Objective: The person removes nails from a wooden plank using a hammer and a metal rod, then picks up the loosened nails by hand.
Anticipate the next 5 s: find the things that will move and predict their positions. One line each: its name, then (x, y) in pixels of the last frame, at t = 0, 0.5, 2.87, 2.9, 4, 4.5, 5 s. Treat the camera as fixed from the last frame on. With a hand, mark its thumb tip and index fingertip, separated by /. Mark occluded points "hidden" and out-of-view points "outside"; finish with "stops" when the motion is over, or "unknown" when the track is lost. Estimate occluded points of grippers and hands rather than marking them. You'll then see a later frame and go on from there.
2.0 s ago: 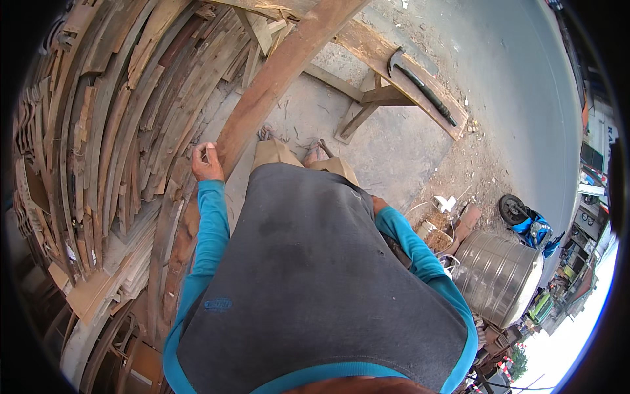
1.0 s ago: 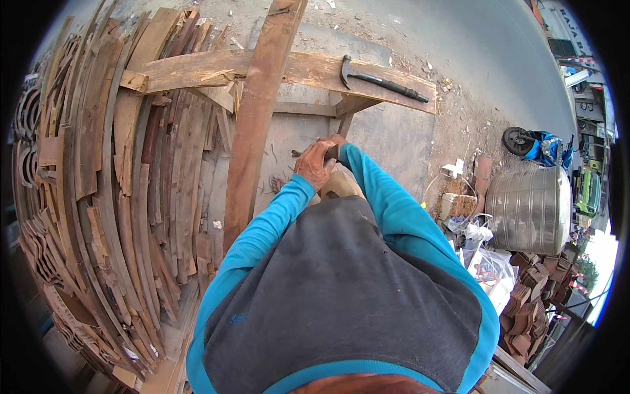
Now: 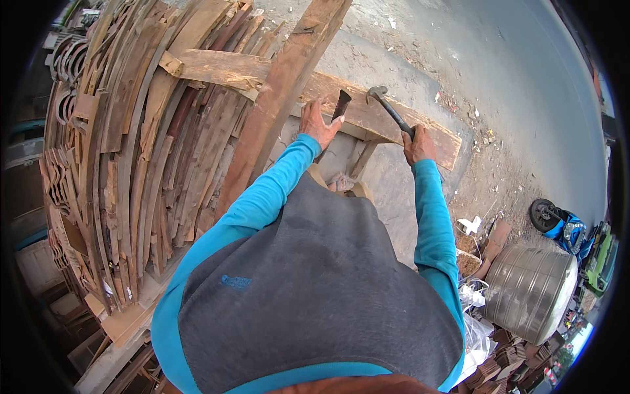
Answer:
claw hammer with black handle: (397, 116) (272, 62) (252, 59) (251, 59) (238, 20) outside outside
long reddish-brown wooden plank: (264, 123) (264, 123) (264, 123) (264, 123) (264, 123) (291, 92) (285, 91)
left hand: (338, 116)/(324, 96) (236, 56)/(255, 58) (207, 68)/(220, 67) (207, 69)/(220, 67) (218, 15)/(229, 27) outside outside
right hand: (406, 135)/(414, 133) (322, 89)/(332, 64) (451, 72)/(450, 77) (450, 76)/(450, 81) (343, 85)/(354, 86) (288, 82)/(315, 73) (288, 87)/(313, 77)

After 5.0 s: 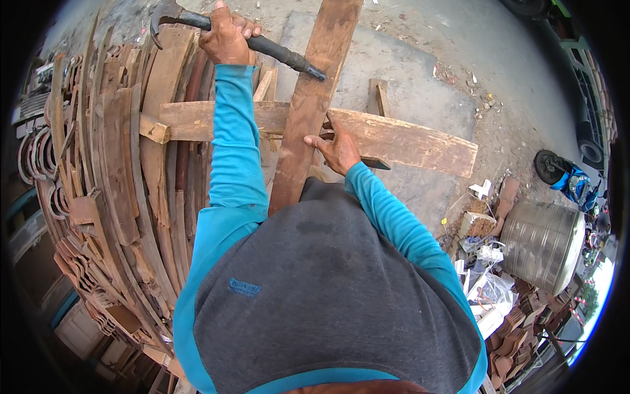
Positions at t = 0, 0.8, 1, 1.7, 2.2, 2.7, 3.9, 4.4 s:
claw hammer with black handle: (246, 38) (331, 61) (404, 54) (329, 66) (356, 67) (347, 66) (283, 11) (343, 19)
long reddish-brown wooden plank: (300, 138) (282, 171) (282, 171) (296, 136) (295, 134) (297, 130) stops
left hand: (222, 3)/(226, 25) outside (310, 83)/(267, 33) (328, 137)/(293, 105) (329, 136)/(297, 107) (328, 138)/(297, 110) (330, 139)/(298, 111) (330, 140)/(300, 115)
right hand: (306, 140)/(328, 115) (319, 79)/(343, 21) (373, 90)/(390, 76) (341, 87)/(347, 64) (376, 77)/(379, 59) (366, 82)/(368, 65) (291, 45)/(312, 31) (343, 57)/(359, 50)

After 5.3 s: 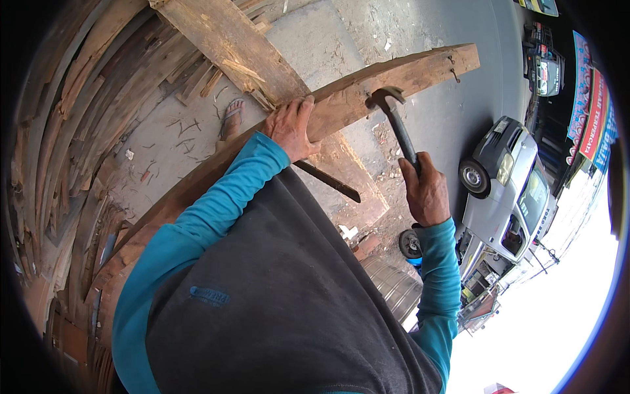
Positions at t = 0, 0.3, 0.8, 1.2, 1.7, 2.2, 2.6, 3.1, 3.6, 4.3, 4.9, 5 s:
claw hammer with black handle: (407, 146) (439, 150) (445, 185) (456, 178) (419, 90) (414, 91) (414, 66) (404, 91) (449, 105) (438, 81) (443, 152) (428, 171)
long reddish-brown wooden plank: (315, 119) (313, 120) (317, 118) (317, 120) (316, 116) (315, 117) (317, 116) (317, 111) (319, 114) (379, 92) stops
left hand: (312, 136)/(309, 94) (311, 139)/(308, 97) (309, 137)/(305, 97) (309, 137)/(304, 96) (311, 139)/(306, 97) (312, 143)/(307, 100) (312, 142)/(308, 98) (313, 143)/(308, 101) (308, 140)/(304, 99) (366, 110)/(357, 69) (363, 102)/(358, 71) (364, 101)/(360, 70)
right hand: (405, 162)/(415, 161) (422, 154)/(430, 159) (463, 194)/(452, 160) (444, 165)/(443, 159) (442, 42)/(436, 58) (424, 47)/(422, 61) (420, 17)/(419, 28) (382, 72)/(395, 77) (473, 71)/(467, 83) (466, 25)/(467, 44) (455, 129)/(450, 136) (434, 148)/(431, 154)

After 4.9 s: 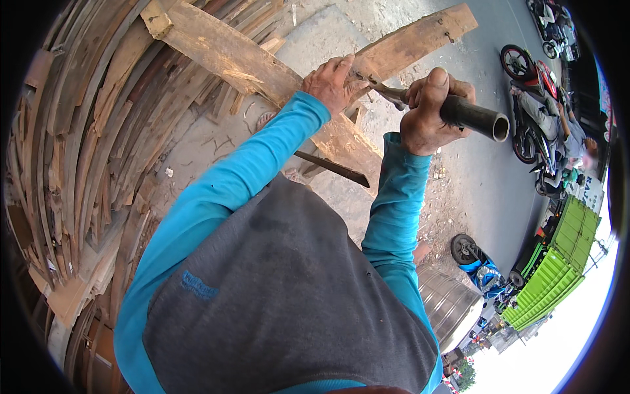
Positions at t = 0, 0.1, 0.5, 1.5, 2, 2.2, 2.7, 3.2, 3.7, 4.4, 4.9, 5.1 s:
claw hammer with black handle: (433, 104) (420, 129) (428, 118) (382, 164) (412, 126) (429, 108) (370, 264) (373, 218) (367, 168) (321, 156) (358, 169) (398, 181)
long reddish-brown wooden plank: (366, 67) (368, 66) (369, 67) (371, 72) (362, 82) (333, 117) (284, 188) (284, 188) (299, 120) (303, 118) (299, 121) (300, 122)
left hand: (363, 86)/(351, 57) (363, 85)/(352, 55) (363, 86)/(350, 53) (358, 89)/(351, 58) (352, 102)/(342, 61) (331, 130)/(331, 96) (370, 220)/(393, 224) (335, 182)/(357, 153) (302, 140)/(292, 92) stops
right hand: (436, 71)/(438, 85) (417, 98)/(421, 109) (424, 90)/(429, 106) (364, 172)/(370, 172) (398, 100)/(408, 113) (425, 77)/(429, 98) (417, 322)/(390, 281) (366, 217)/(360, 213) (366, 157)/(363, 161) (316, 143)/(314, 148) (362, 154)/(360, 162) (415, 169)/(405, 174)

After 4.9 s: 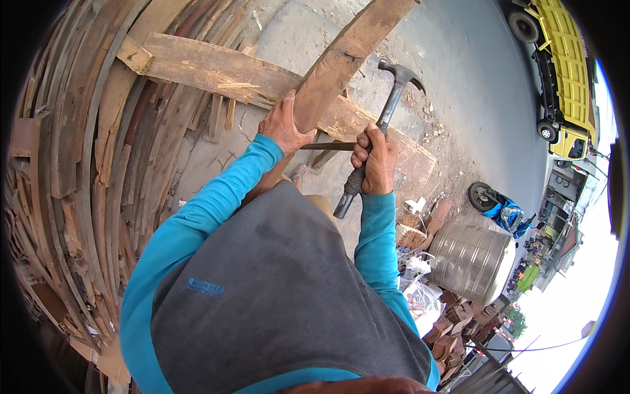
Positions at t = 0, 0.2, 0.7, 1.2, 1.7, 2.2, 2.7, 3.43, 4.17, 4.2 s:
claw hammer with black handle: (375, 136) (413, 137) (385, 138) (396, 120) (368, 123) (374, 125) (390, 129) (417, 130) (442, 92) (439, 85)
right hand: (375, 121)/(374, 129) (424, 122)/(417, 130) (391, 122)/(383, 130) (391, 108)/(390, 115) (360, 114)/(361, 123) (365, 115)/(367, 124) (385, 118)/(381, 126) (419, 129)/(420, 113) (459, 60)/(450, 65) (458, 49)/(450, 57)

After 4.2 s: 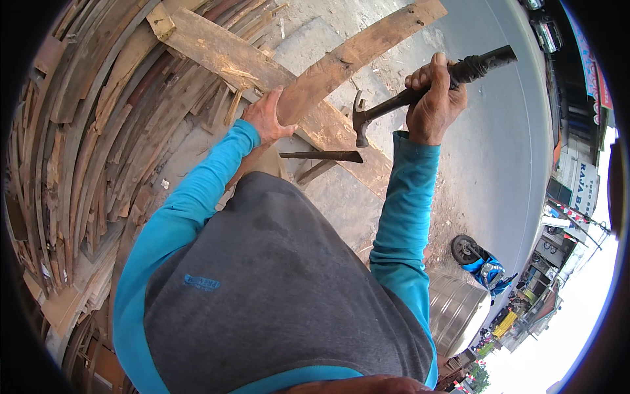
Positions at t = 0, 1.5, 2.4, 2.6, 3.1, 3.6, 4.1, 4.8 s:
claw hammer with black handle: (418, 93) (394, 44) (329, 9) (310, 4) (356, 12) (297, 27) (392, 31) (389, 28)
long reddish-brown wooden plank: (291, 105) (336, 74) (373, 49) (347, 66) (310, 95) (315, 89) (306, 96) (308, 97)
left hand: (291, 127)/(279, 86) (341, 104)/(330, 53) (327, 102)/(325, 63) (319, 102)/(324, 62) (312, 119)/(314, 65) (300, 120)/(306, 74) (316, 116)/(312, 63) (318, 115)/(316, 63)
right hand: (441, 58)/(433, 66) (406, 2)/(406, 16) (308, 4)/(332, 5) (290, 7)/(316, 1) outside/(337, 1) (264, 3)/(281, 3) outside/(385, 9) outside/(386, 8)

